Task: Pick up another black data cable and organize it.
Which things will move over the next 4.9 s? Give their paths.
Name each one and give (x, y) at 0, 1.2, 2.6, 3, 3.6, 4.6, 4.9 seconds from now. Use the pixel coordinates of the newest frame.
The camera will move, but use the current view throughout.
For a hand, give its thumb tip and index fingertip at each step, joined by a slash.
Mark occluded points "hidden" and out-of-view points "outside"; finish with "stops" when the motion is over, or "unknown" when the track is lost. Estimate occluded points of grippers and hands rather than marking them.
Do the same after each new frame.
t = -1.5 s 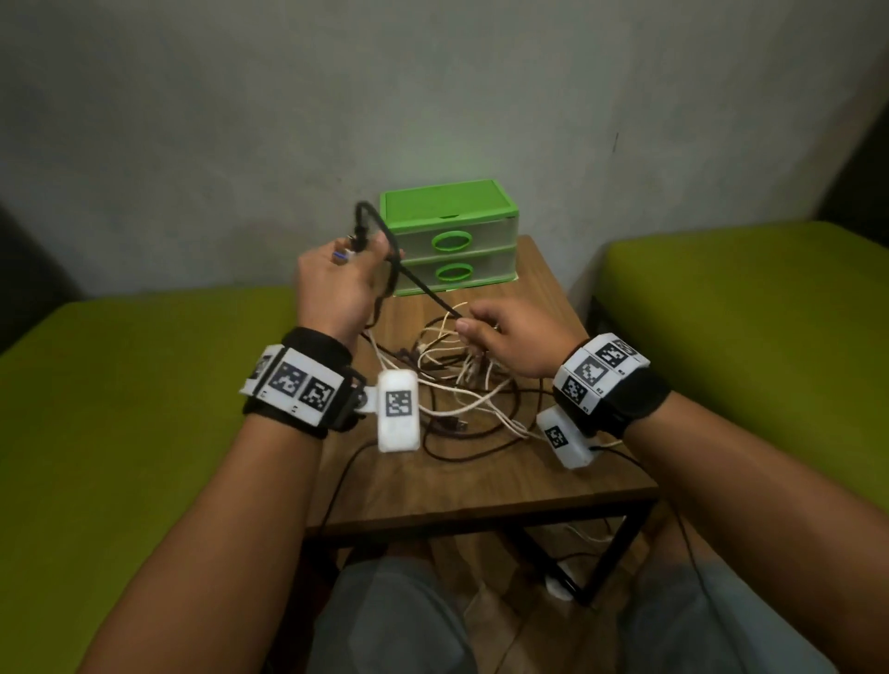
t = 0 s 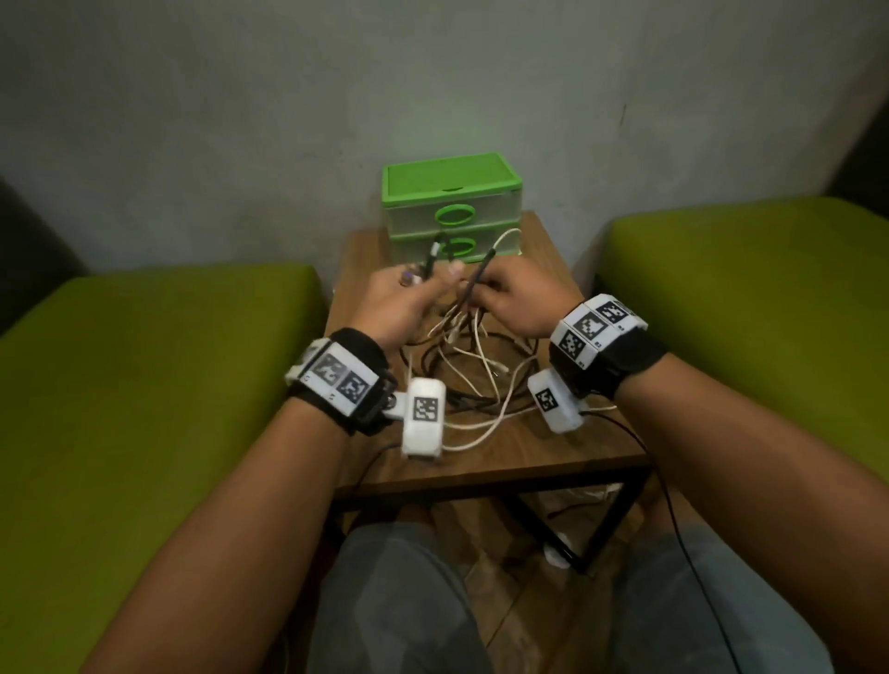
bunch of white and black cables: (408, 361) (386, 327) (364, 300) (347, 317) (351, 274) (290, 286) (379, 329)
black data cable: (476, 275) (431, 275) (415, 255) (428, 273) (404, 290) (396, 246) (472, 257)
left hand: (458, 267)/(457, 282) (392, 223)/(397, 230) (366, 186)/(375, 201) (359, 199)/(371, 231) (300, 116)/(323, 157) (203, 120)/(239, 163) (450, 210)/(439, 244)
right hand: (466, 289)/(465, 308) (490, 305)/(474, 298) (444, 277)/(454, 308) (506, 263)/(533, 283) (424, 292)/(423, 308) (524, 210)/(553, 267) (460, 212)/(498, 257)

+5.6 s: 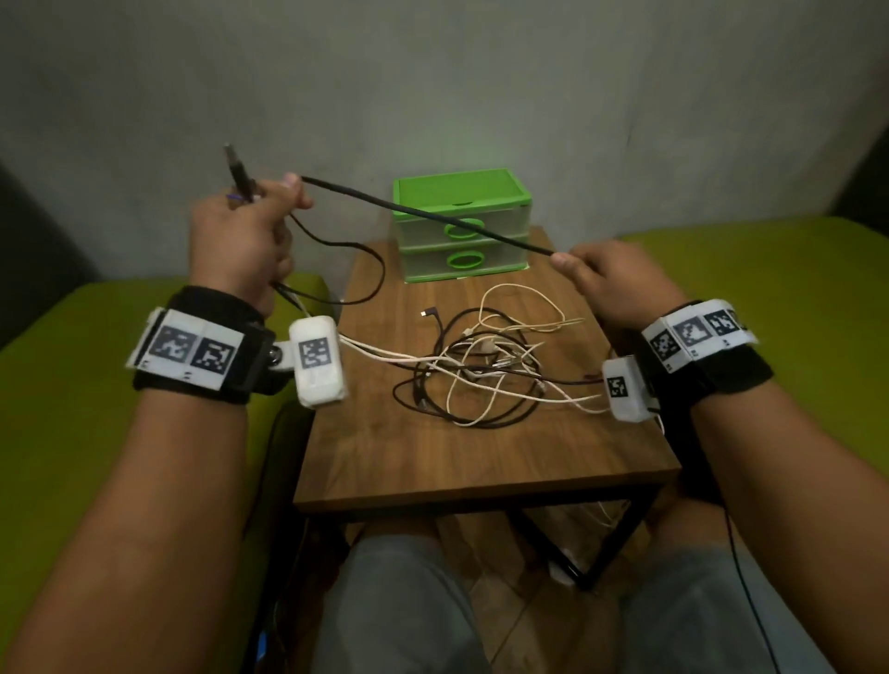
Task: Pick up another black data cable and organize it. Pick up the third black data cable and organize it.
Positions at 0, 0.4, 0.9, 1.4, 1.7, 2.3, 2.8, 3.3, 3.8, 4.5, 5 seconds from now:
bunch of white and black cables: (297, 306) (366, 340) (394, 356) (373, 331) (384, 343) (404, 311) (407, 299) (417, 337) (401, 394) (404, 400) (399, 388)
black data cable: (424, 214) (474, 234) (469, 232) (472, 260) (477, 215) (415, 308) (425, 299) (427, 340) hidden hidden hidden
left hand: (293, 177)/(301, 201) (410, 227)/(415, 251) (461, 252)/(451, 270) (390, 206)/(409, 228) (446, 256)/(436, 247) (366, 156)/(380, 195) (330, 137)/(386, 197) (335, 196)/(361, 228) (367, 266)/(378, 285) (379, 249)/(400, 315) (402, 261)/(412, 302)
right hand: (554, 254)/(584, 291) (560, 282)/(562, 271) (497, 272)/(495, 293) (589, 262)/(630, 326) (626, 292)/(662, 299) (413, 284)/(440, 320) (397, 306)/(401, 286) (425, 302)/(424, 345) (509, 367)/(517, 362) (500, 377)/(503, 370) (484, 325)/(504, 334)

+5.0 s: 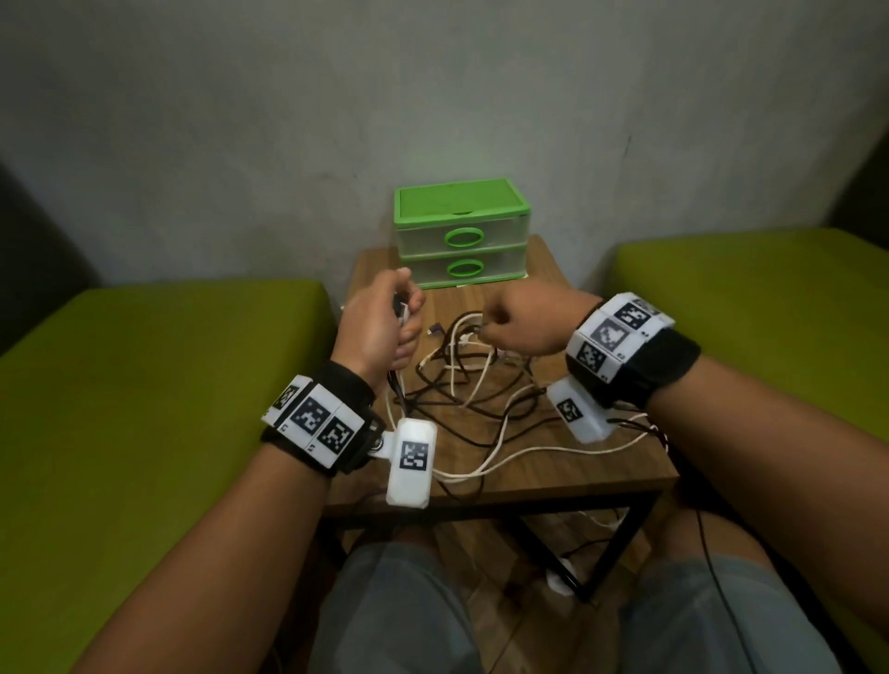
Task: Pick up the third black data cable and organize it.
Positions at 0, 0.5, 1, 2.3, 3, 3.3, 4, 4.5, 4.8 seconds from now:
bunch of white and black cables: (397, 395) (407, 393) (400, 389) (401, 299) (374, 287) (359, 322) (356, 318) (357, 347) (366, 348)
black data cable: (465, 389) (465, 389) (465, 397) (412, 305) (407, 292) (406, 270) (394, 223) (432, 250) (451, 267)
left hand: (401, 269)/(411, 309) (449, 261)/(429, 314) (436, 261)/(421, 308) (354, 155)/(375, 208) (260, 106)/(314, 201) (196, 65)/(262, 178) (316, 164)/(296, 174) (421, 226)/(405, 212) (447, 249)/(429, 272)
right hand: (482, 332)/(502, 341) (487, 318)/(483, 319) (468, 414)/(488, 406) (408, 274)/(421, 282) (418, 290)/(451, 324) (467, 262)/(496, 297) (457, 269)/(474, 301) (442, 251)/(447, 281) (451, 262)/(447, 290)

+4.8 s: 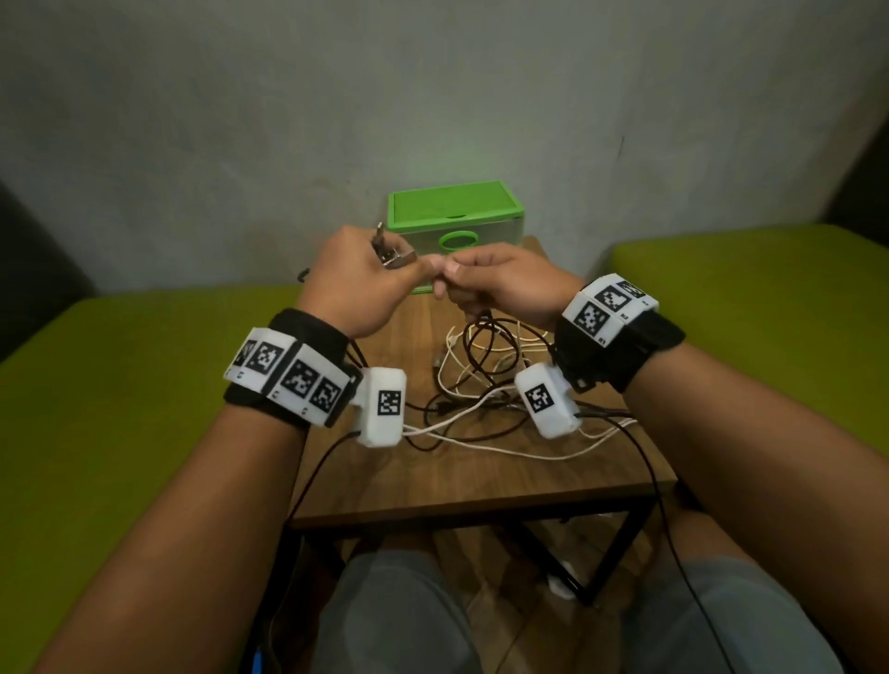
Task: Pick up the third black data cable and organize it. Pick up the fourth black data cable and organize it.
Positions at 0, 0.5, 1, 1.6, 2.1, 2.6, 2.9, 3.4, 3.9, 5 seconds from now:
bunch of white and black cables: (358, 356) (367, 366) (400, 369) (399, 379) (388, 364) (358, 314) (370, 330) (370, 335) (391, 324) (347, 314)
black data cable: (442, 274) (426, 264) (421, 232) (429, 253) (434, 284) (402, 252) (412, 256) (417, 252) (410, 335) (412, 301)
left hand: (438, 255)/(421, 277) (407, 224)/(398, 228) (442, 244)/(435, 277) (454, 269)/(445, 282) (446, 253)/(421, 281) (371, 181)/(366, 210) (401, 199)/(381, 232) (407, 209)/(391, 234) (419, 184)/(422, 207) (206, 97)/(230, 184)
right hand: (443, 267)/(439, 296) (456, 276)/(456, 295) (436, 280)/(437, 298) (443, 279)/(447, 305) (443, 288)/(448, 308) (459, 330)/(463, 343) (438, 310)/(432, 268) (498, 263)/(476, 274) (424, 300)/(407, 270) (488, 301)/(511, 346)

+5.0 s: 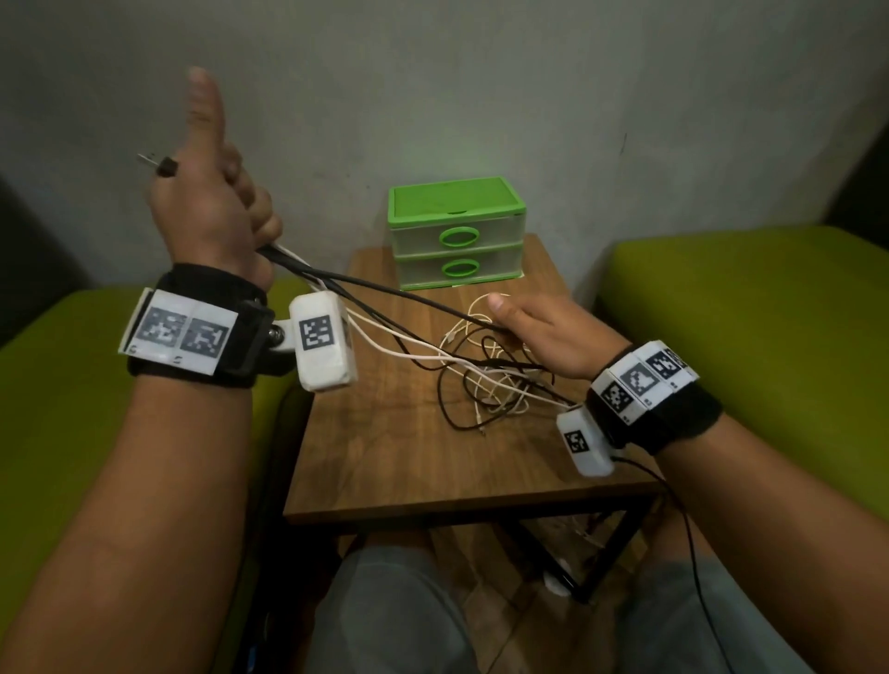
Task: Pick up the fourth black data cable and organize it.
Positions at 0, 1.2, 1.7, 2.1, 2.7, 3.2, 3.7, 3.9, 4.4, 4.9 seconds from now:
bunch of white and black cables: (347, 308) hidden hidden hidden (270, 313) (366, 340) (402, 347) (408, 346) (339, 263) (366, 305)
black data cable: (414, 296) hidden hidden hidden (384, 337) (446, 386) (468, 381) (471, 375) (423, 299) (450, 327)
black data cable: (451, 403) (451, 403) (451, 403) (445, 346) (443, 296) (433, 273) (459, 287) (465, 287) (426, 230) (454, 278)
right hand: (490, 298)/(512, 343) (511, 364)/(486, 361) (493, 334)/(476, 322) (502, 386)/(492, 389) (460, 239)/(463, 238) (429, 225)/(417, 233) (432, 257)/(442, 257) (426, 258)/(445, 247) (471, 311)/(478, 334) (465, 296)/(474, 322)

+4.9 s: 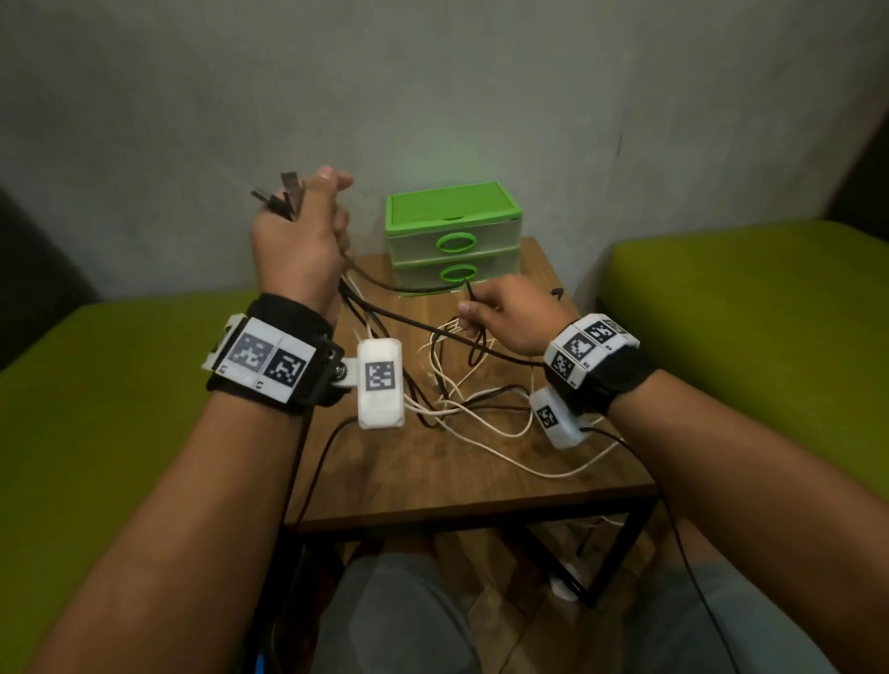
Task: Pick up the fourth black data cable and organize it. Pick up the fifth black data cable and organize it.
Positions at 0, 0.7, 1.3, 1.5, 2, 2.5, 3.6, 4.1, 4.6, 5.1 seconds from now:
bunch of white and black cables: (361, 314) (346, 347) (309, 319) (319, 321) (348, 371) (375, 371) (352, 361) (357, 354) (366, 365) (337, 344)
black data cable: (444, 333) (449, 392) (429, 360) (435, 360) (443, 402) (458, 391) (448, 383) (444, 379) (443, 384) (428, 380)
black data cable: (431, 290) (430, 296) (408, 265) (408, 264) (416, 278) (428, 279) (429, 229) (412, 241) (408, 237) (379, 249)
left hand: (330, 176)/(349, 188) (404, 216)/(388, 246) (354, 207)/(339, 224) (342, 194)/(334, 218) (385, 262)/(390, 257) (421, 252)/(401, 277) (432, 254)/(406, 271) (402, 254)/(399, 253) (408, 260)/(401, 270) (365, 226)/(353, 236)
right hand: (460, 302)/(470, 328) (451, 295)/(468, 321) (466, 311)/(481, 328) (461, 318)/(474, 332) (455, 287)/(471, 317) (430, 299)/(442, 302) (422, 274)/(425, 292) (398, 275)/(394, 289) (390, 284)/(391, 299) (412, 294)/(414, 314)

